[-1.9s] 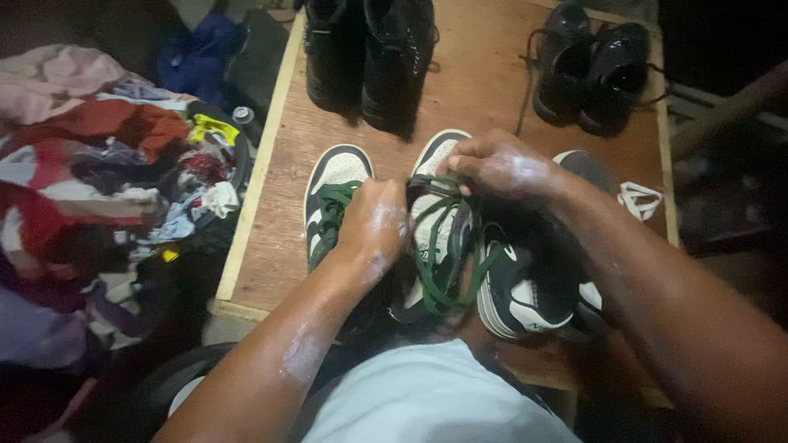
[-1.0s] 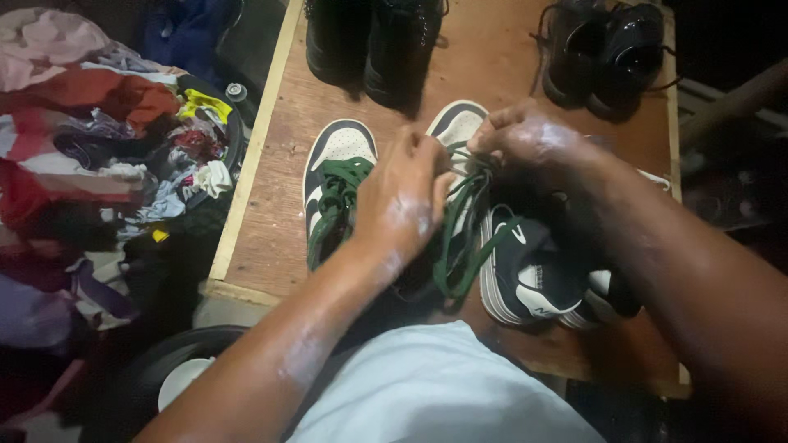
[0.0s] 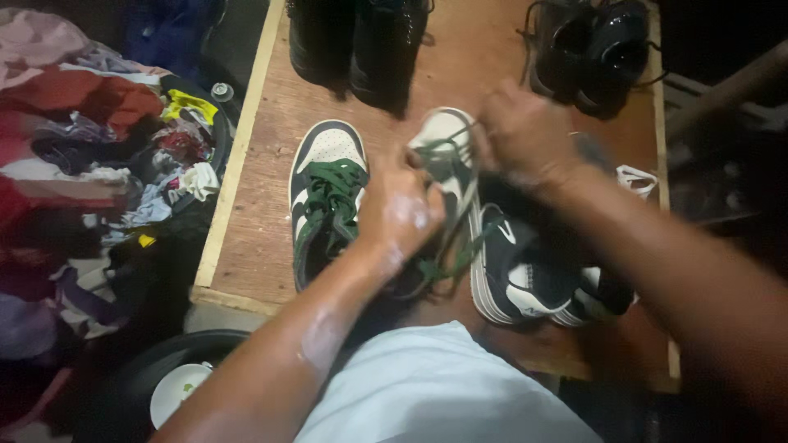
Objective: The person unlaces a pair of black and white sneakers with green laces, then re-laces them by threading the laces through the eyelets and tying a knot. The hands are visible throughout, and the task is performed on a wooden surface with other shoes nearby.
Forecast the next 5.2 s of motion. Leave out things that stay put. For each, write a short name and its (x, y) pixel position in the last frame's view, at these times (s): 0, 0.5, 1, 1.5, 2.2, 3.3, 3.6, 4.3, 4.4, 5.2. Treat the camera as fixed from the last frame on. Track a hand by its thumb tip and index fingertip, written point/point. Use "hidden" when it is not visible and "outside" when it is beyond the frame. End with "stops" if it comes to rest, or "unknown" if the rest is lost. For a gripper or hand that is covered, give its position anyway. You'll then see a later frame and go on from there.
black and white sneaker: (441, 199) (437, 196) (441, 196) (444, 195) (447, 197) (451, 197) (450, 195) (427, 215) (428, 217) (434, 215)
green shoelace: (458, 197) (458, 194) (459, 166) (457, 164) (460, 153) (477, 136) (471, 137) (431, 214) (432, 216) (433, 177)
left hand: (436, 191)/(425, 189) (442, 191)/(429, 187) (440, 194)/(427, 189) (443, 193)/(431, 188) (446, 193)/(433, 187) (445, 197)/(432, 190) (450, 191)/(435, 186) (413, 176)/(409, 169) (416, 172)/(407, 175) (418, 169)/(410, 163)
right hand: (474, 126)/(487, 123) (456, 157)/(474, 166) (491, 120)/(505, 106) (526, 122)/(535, 111) (515, 166)/(508, 131) (562, 111)/(564, 106) (552, 132)/(573, 104) (425, 161)/(435, 155) (423, 166)/(432, 158) (448, 163)/(446, 154)

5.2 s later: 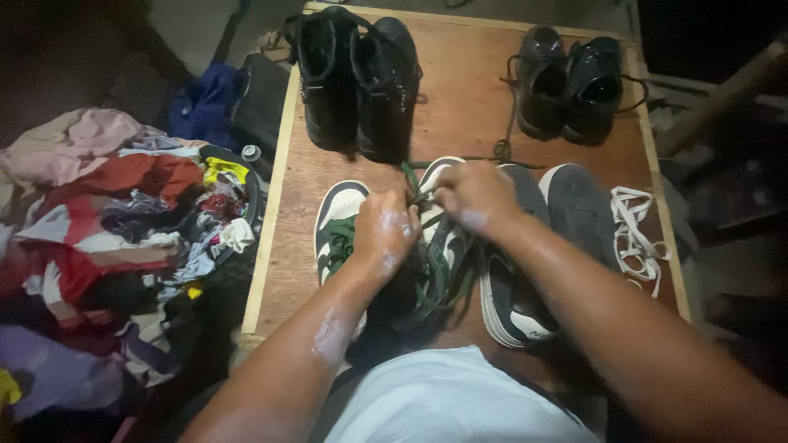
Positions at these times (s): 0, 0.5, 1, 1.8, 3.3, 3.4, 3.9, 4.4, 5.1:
black and white sneaker: (433, 246) (436, 246) (440, 246) (427, 253) stops
green shoelace: (428, 212) (426, 214) (429, 213) (413, 214) (414, 230) (414, 230) (411, 222) (406, 216) (408, 211)
right hand: (440, 198)/(437, 189) (439, 204)/(436, 197) (438, 191)/(442, 193) (415, 209)/(420, 210) (413, 213)/(414, 215) (413, 211)/(414, 213) (406, 216)/(407, 206) (408, 217)/(406, 198) (410, 217)/(412, 204)

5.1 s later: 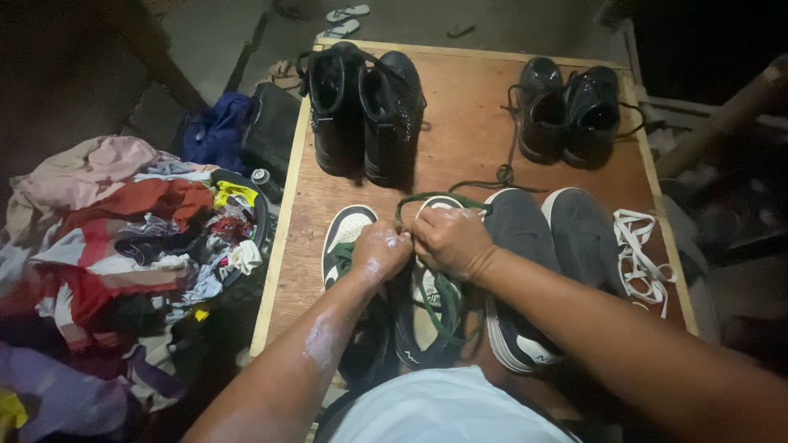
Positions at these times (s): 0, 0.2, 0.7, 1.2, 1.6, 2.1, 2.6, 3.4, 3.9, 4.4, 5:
green shoelace: (412, 236) (410, 237) (411, 241) (412, 242) (410, 240) (412, 241) (414, 242) (419, 241) (420, 247) stops
right hand: (414, 243)/(416, 230) (415, 243)/(411, 224) (418, 243)/(416, 224) (416, 244)/(418, 235) (415, 241)/(419, 232) (422, 244)/(425, 235) (422, 247)/(420, 233) (426, 246)/(425, 234) (424, 249)/(428, 240) (415, 250)/(420, 244) (426, 255)/(439, 246)

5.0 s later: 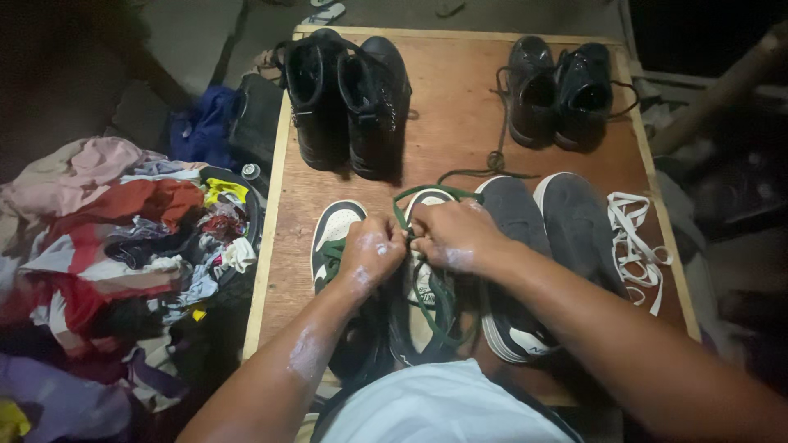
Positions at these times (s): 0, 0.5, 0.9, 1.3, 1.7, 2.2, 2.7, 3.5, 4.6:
green shoelace: (414, 241) (427, 244) (428, 245) (427, 240) (432, 242) (428, 241) (454, 234) (475, 234) (435, 260)
left hand: (398, 226)/(396, 230) (399, 227)/(392, 233) (399, 230)/(394, 235) (408, 229)/(400, 234) (397, 227)/(392, 230) (402, 227)/(398, 231) (402, 231)/(398, 233) (401, 232)/(398, 237) (409, 237)/(400, 233)
right hand: (416, 246)/(429, 237) (437, 259)/(442, 254) (451, 286)/(462, 281) (427, 246)/(439, 226) (462, 251)/(473, 241) (442, 242)/(446, 218) (522, 225)/(530, 219) (593, 221)/(610, 201) (426, 230)/(419, 216)

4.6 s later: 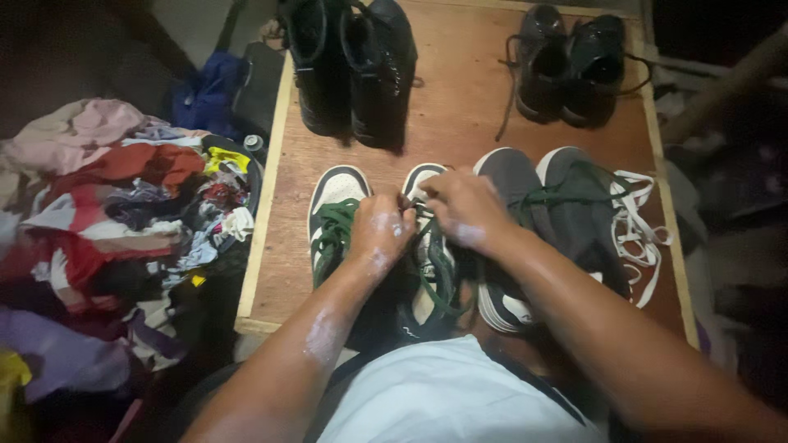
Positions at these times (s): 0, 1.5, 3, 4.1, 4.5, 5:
green shoelace: (437, 234) (448, 215) (451, 220) (441, 234) (446, 229) (446, 248)
left hand: (412, 210)/(403, 207) (405, 222)/(407, 217) (406, 225)/(407, 218) (397, 233)/(401, 221) stops
right hand: (430, 203)/(423, 188) (471, 171)/(469, 151) (443, 165)/(444, 147) (435, 173)/(438, 168) (466, 140)/(464, 143) (430, 220)/(404, 211)

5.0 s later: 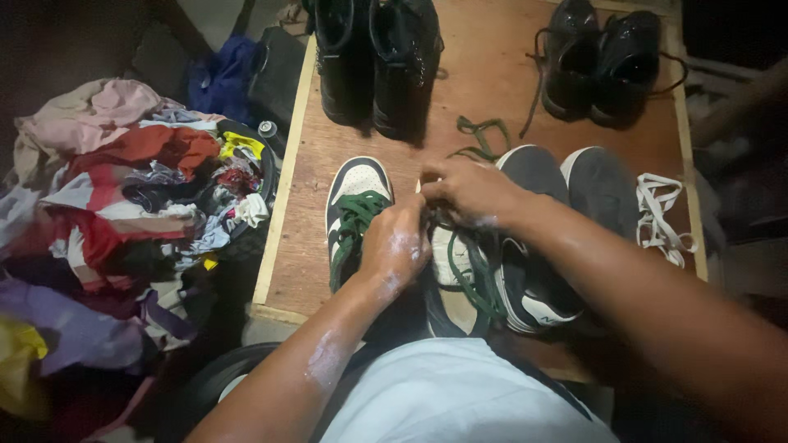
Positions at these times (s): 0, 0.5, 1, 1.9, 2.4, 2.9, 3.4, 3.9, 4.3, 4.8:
green shoelace: (465, 241) (473, 215) (465, 218) (480, 221) (480, 233) (507, 270) (532, 350) (471, 261) (476, 252) (468, 263)
left hand: (419, 222)/(421, 211) (417, 229)/(419, 222) (440, 222)/(442, 210) (468, 214)/(472, 196) (473, 212)/(470, 208) (462, 210)/(473, 194) (460, 218)/(471, 193) (464, 209)/(465, 196) (457, 213)/(454, 194) (455, 214)/(466, 196)
right hand: (450, 212)/(424, 201) (522, 111)/(517, 108) (469, 216)/(466, 201) (482, 196)/(481, 208) (491, 214)/(498, 230) (530, 293)/(554, 308) (587, 349)/(605, 363) (472, 227)/(468, 203) (476, 199)/(466, 198) (465, 235)/(472, 244)

